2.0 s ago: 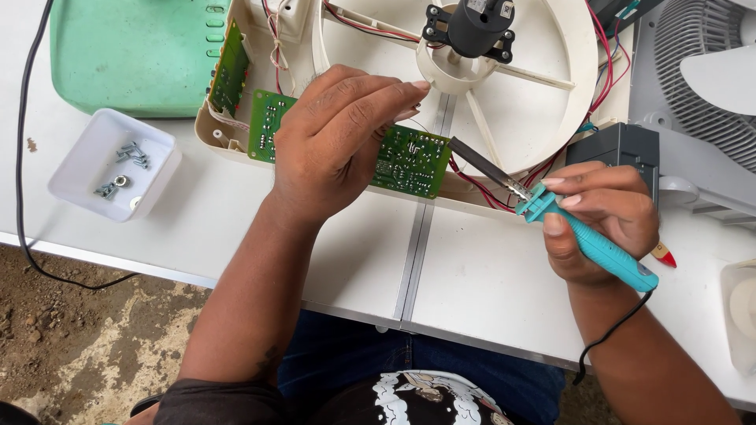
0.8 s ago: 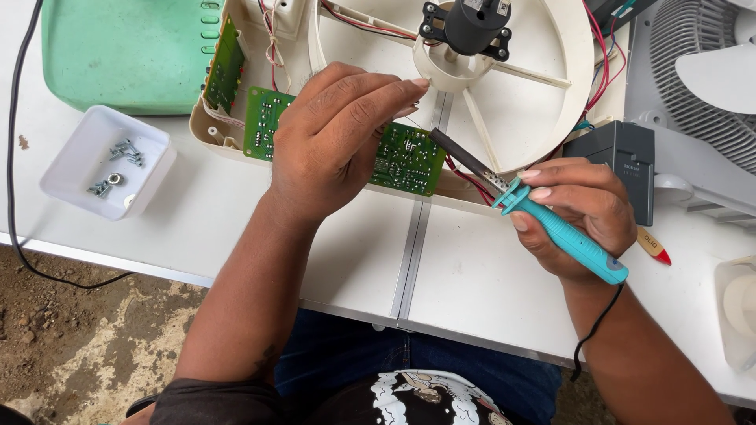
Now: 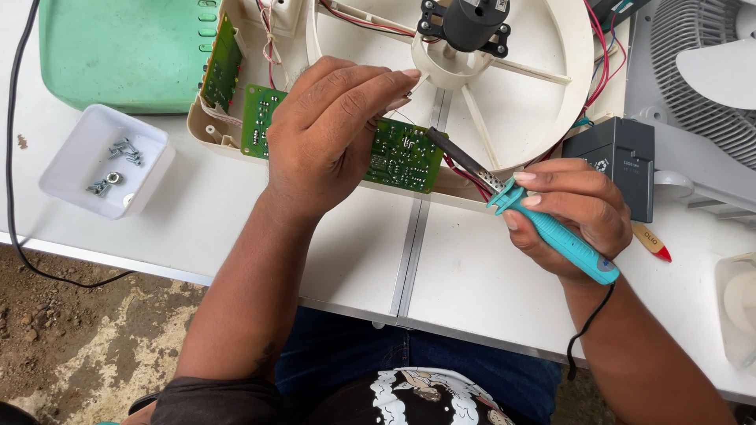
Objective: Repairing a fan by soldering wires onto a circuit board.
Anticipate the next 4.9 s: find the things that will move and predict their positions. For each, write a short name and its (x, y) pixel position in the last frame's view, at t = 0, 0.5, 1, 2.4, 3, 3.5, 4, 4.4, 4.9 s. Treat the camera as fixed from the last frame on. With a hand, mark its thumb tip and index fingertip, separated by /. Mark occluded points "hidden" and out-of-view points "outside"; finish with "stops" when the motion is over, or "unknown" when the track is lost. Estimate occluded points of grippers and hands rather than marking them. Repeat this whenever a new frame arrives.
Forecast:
teal soldering iron: (523, 204) (539, 205) (526, 207) (546, 201) (530, 205) (543, 201) (535, 201) stops
left hand: (363, 81)/(406, 76) (351, 78)/(397, 71) (371, 85)/(415, 81) (361, 84)/(407, 79) (373, 86)/(412, 81) (371, 88)/(413, 81) (380, 90)/(415, 82) (372, 88)/(413, 82) (353, 85)/(406, 82)
right hand: (510, 216)/(534, 202) (531, 215)/(556, 200) (516, 220)/(540, 202) (541, 211)/(568, 194) (519, 214)/(544, 197) (540, 211)/(564, 192) (527, 206)/(550, 194) (525, 207)/(536, 195) (526, 205)/(535, 197)

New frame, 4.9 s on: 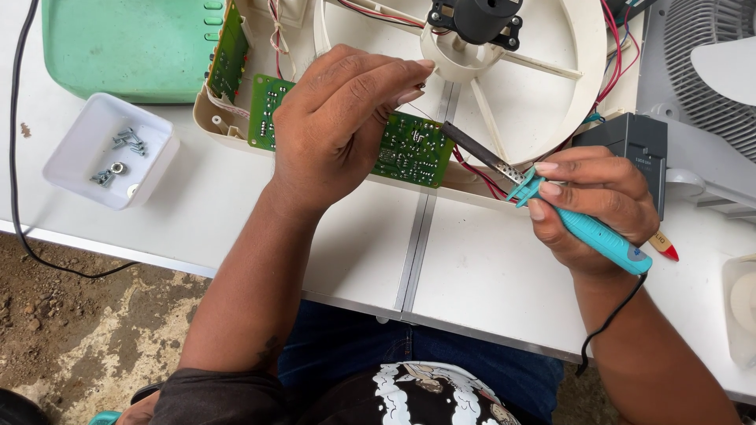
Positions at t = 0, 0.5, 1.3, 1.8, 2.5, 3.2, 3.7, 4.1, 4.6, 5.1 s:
teal soldering iron: (545, 197) (545, 199) (538, 208) (543, 203) (520, 195) (543, 186) (539, 190) (536, 189) (531, 190) (539, 193)
left hand: (365, 75)/(420, 72) (364, 69)/(408, 63) (371, 78)/(417, 82) (372, 73)/(412, 69) stops
right hand: (537, 201)/(546, 194) (536, 206)/(546, 195) (531, 219)/(547, 200) (532, 214)/(551, 194) (519, 202)/(532, 185) (546, 187)/(557, 167) (539, 190)/(551, 173) (534, 185)/(544, 171) (532, 185)/(540, 179) (539, 195)/(551, 175)

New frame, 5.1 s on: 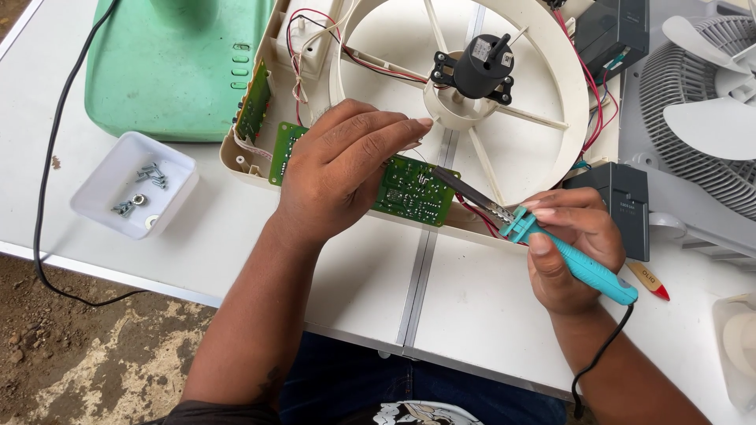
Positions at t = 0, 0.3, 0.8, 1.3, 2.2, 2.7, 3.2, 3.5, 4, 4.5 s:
right hand: (535, 236)/(546, 218) (530, 237)/(541, 215) (521, 230)/(528, 219) (526, 230)/(532, 219) (538, 227)/(545, 213) (538, 224)/(547, 211) (529, 228)/(537, 214) (525, 230)/(533, 217) (523, 233)/(531, 220) (524, 231)/(530, 225)

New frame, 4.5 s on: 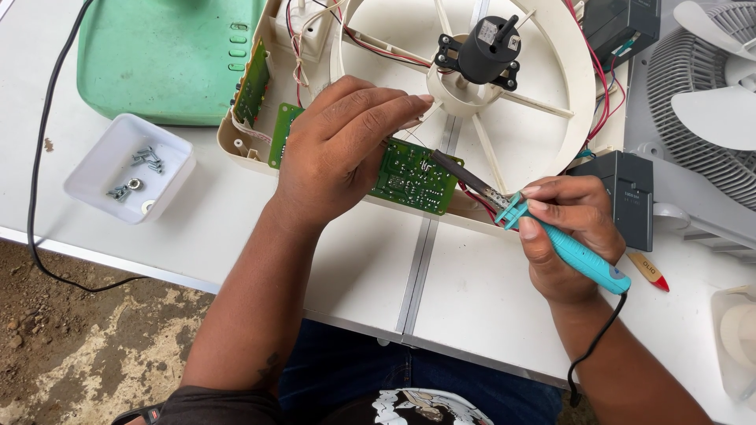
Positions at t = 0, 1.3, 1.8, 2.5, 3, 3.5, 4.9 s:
teal soldering iron: (530, 221) (546, 217) (545, 217) (541, 218) (537, 219) (534, 217) (542, 222)
right hand: (527, 220)/(534, 214) (547, 214)/(555, 201) (545, 213)/(554, 202) (541, 216)/(552, 203) (537, 218)/(546, 205) (528, 216)/(538, 205) (538, 222)/(545, 211)

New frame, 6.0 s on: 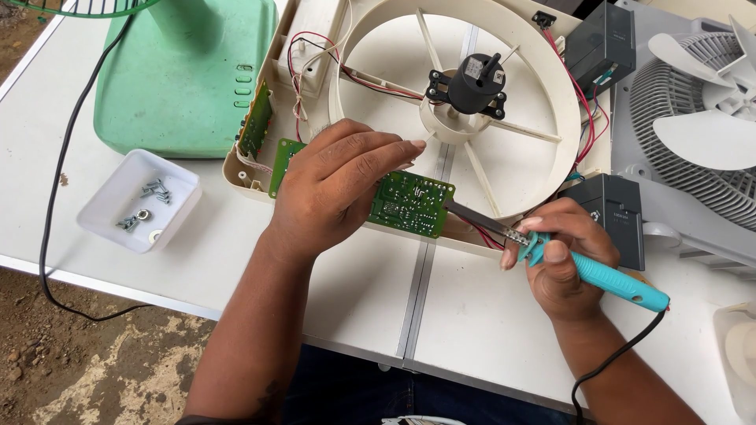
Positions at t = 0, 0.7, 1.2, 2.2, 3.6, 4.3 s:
teal soldering iron: (555, 256) (566, 240) (563, 240) (552, 246) (558, 249) (558, 248)
thin solder wire: (413, 170) (428, 178) (434, 180) stops
left hand: (382, 150)/(415, 145) (397, 163)/(430, 155) (401, 164)/(437, 157) stops
right hand: (557, 253)/(531, 230) (577, 219)/(554, 223) (576, 221)/(553, 221) (547, 225)/(542, 227) (561, 229)/(551, 228) (562, 229)/(552, 227)

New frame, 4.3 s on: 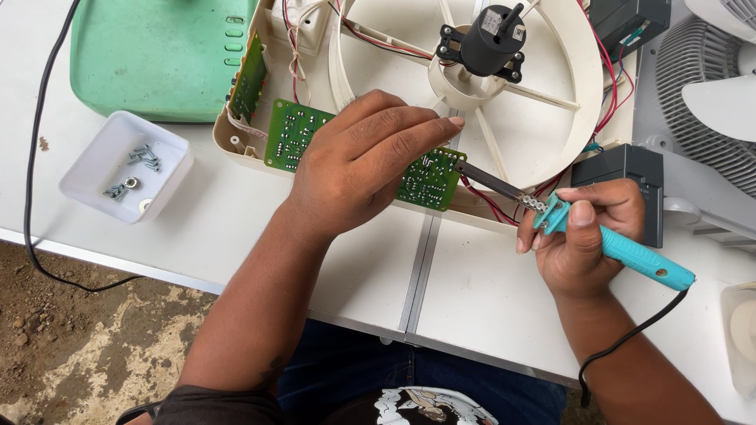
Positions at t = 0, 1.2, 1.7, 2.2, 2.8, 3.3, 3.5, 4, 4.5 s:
teal soldering iron: (574, 226) (566, 224) (565, 225) (565, 225) (578, 221) (570, 225) (569, 227) (574, 229) (599, 224)
thin solder wire: (448, 145) (446, 145) (446, 146) (438, 145) (443, 143) (443, 144) (444, 148) (448, 147) (460, 156)
right hand: (581, 205)/(568, 202) (570, 201)/(560, 200) (566, 202)/(558, 201) (564, 201)/(558, 200) (588, 200)/(573, 197) (572, 202)/(561, 200) (571, 202)/(562, 202) (580, 205)/(568, 205) (627, 205)/(601, 204)

